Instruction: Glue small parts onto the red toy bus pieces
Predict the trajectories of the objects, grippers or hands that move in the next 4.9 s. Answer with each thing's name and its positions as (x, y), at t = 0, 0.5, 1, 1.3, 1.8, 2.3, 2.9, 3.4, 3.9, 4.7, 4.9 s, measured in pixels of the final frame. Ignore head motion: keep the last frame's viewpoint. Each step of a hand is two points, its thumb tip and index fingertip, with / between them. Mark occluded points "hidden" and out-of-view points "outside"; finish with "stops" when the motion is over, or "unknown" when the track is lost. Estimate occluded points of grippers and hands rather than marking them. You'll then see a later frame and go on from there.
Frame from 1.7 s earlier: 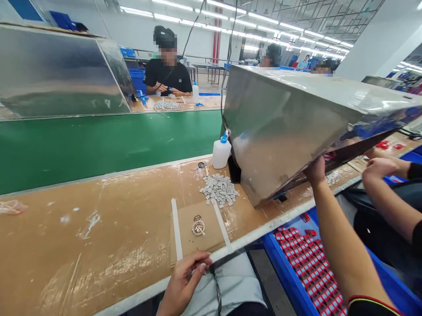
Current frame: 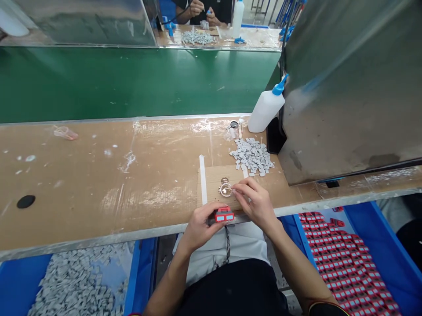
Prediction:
thin wooden glue stick: (230, 189) (235, 188) (235, 202) (232, 208) (232, 210) (232, 211) (235, 189) (232, 190) stops
small gray plastic part: hidden hidden hidden hidden hidden hidden hidden (242, 168) (250, 178) (229, 213) (227, 213)
left hand: (228, 218)/(228, 210) (226, 218)/(227, 210) (226, 217)/(227, 208) (225, 217)/(228, 209) (226, 217)/(228, 209) (226, 217)/(228, 209) (225, 216)/(227, 205) (224, 217)/(226, 201) (224, 217)/(227, 200) (225, 221)/(228, 211) (225, 221)/(228, 211)
right hand: (235, 190)/(229, 191) (240, 186)/(238, 188) (245, 199)/(242, 200) (239, 207)/(236, 207) (237, 209)/(233, 210) (237, 211)/(232, 212) (243, 189)/(239, 189) (244, 172)/(238, 169) (257, 180)/(246, 180) (229, 212)/(225, 213) (228, 213)/(227, 216)

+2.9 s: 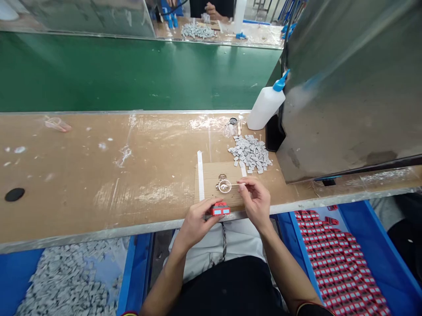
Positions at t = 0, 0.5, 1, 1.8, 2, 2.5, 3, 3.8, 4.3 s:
red toy bus piece: (221, 210) (219, 209) (219, 210) (221, 216) (221, 216) (221, 216) (222, 219) (220, 227) (230, 231)
small gray plastic part: hidden (240, 165) (248, 175) (226, 209) (224, 209) (223, 211) (225, 214) (228, 223) (231, 229)
left hand: (222, 212)/(224, 201) (221, 213)/(223, 197) (220, 213)/(224, 196) (222, 217)/(225, 208) (221, 217)/(225, 207) (218, 216)/(225, 208) (221, 218)/(225, 211) (219, 223)/(227, 222) (227, 240)/(227, 230)
right hand: (240, 185)/(236, 186) (242, 168)/(236, 165) (254, 177)/(244, 177) (226, 208)/(222, 209) (225, 209)/(224, 212) (227, 212)/(225, 220) (227, 214)/(227, 220) (223, 225)/(229, 227) (225, 244)/(225, 225)

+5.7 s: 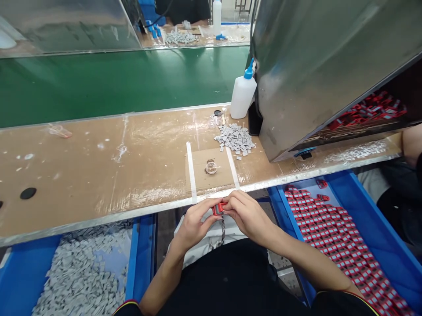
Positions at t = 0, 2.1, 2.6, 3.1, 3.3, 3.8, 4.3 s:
red toy bus piece: hidden hidden hidden hidden (342, 165) (230, 221) (221, 195)

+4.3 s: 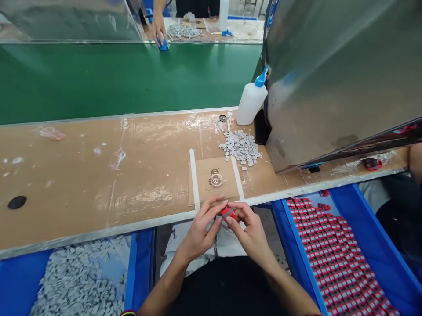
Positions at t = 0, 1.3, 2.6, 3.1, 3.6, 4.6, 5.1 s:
red toy bus piece: (228, 213) (214, 198) stops
thin wooden glue stick: (220, 180) (224, 178) (221, 192) (221, 194) (221, 194) (219, 179) (221, 180)
left hand: (220, 219)/(228, 204) (218, 201)/(217, 195) (217, 201)/(218, 194) (217, 202)/(219, 195) (217, 202)/(219, 196) stops
right hand: (225, 217)/(226, 210) (229, 174)/(226, 176) (228, 192)/(223, 191) (227, 192)/(222, 192) (226, 193)/(221, 194) (222, 177)/(218, 170) (223, 158)/(221, 162)

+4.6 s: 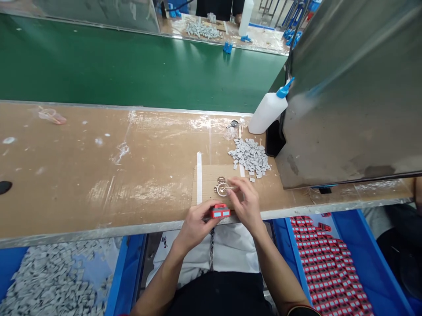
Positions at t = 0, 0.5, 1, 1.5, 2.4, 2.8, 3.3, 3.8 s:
red toy bus piece: (221, 211) (220, 212) (222, 215) (221, 219) (222, 220) (223, 228) (224, 230) (234, 262)
small gray plastic part: hidden (232, 165) (256, 196) (225, 213) (225, 215) (227, 224) (226, 226) (236, 261)
left hand: (223, 214)/(225, 208) (223, 216)/(224, 210) (219, 217)/(227, 201) (218, 221)/(226, 204) (217, 222)/(222, 216) (218, 225)/(225, 224) (219, 226)/(226, 227) (224, 266)/(228, 265)
right hand: (232, 188)/(228, 179) (232, 166)/(229, 170) (256, 191)/(246, 190) (227, 211)/(225, 215) (228, 217)/(226, 226) (229, 225)/(229, 229) (225, 228)/(226, 226) (232, 273)/(233, 254)

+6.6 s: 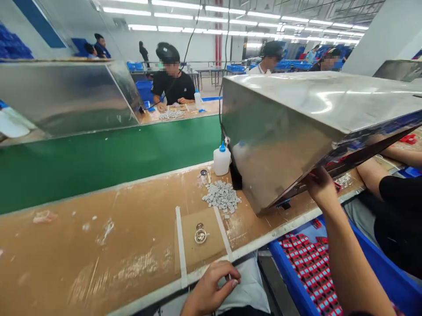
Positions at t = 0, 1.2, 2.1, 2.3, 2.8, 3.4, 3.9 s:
red toy bus piece: hidden (192, 270) (196, 254) (194, 258) (198, 257) stops
thin wooden glue stick: hidden (205, 233) (204, 232) (205, 232) (210, 235) (201, 251) (201, 253)
left hand: (237, 281)/(239, 283) (189, 282)/(199, 255) (201, 257)/(200, 248) (200, 261)/(199, 251) (203, 260)/(201, 255) stops
right hand: (302, 181)/(301, 181) (205, 234)/(204, 233) (205, 232)/(202, 236) (208, 232)/(204, 234) (214, 232)/(214, 231) (206, 248)/(202, 250) (203, 250)/(197, 252)

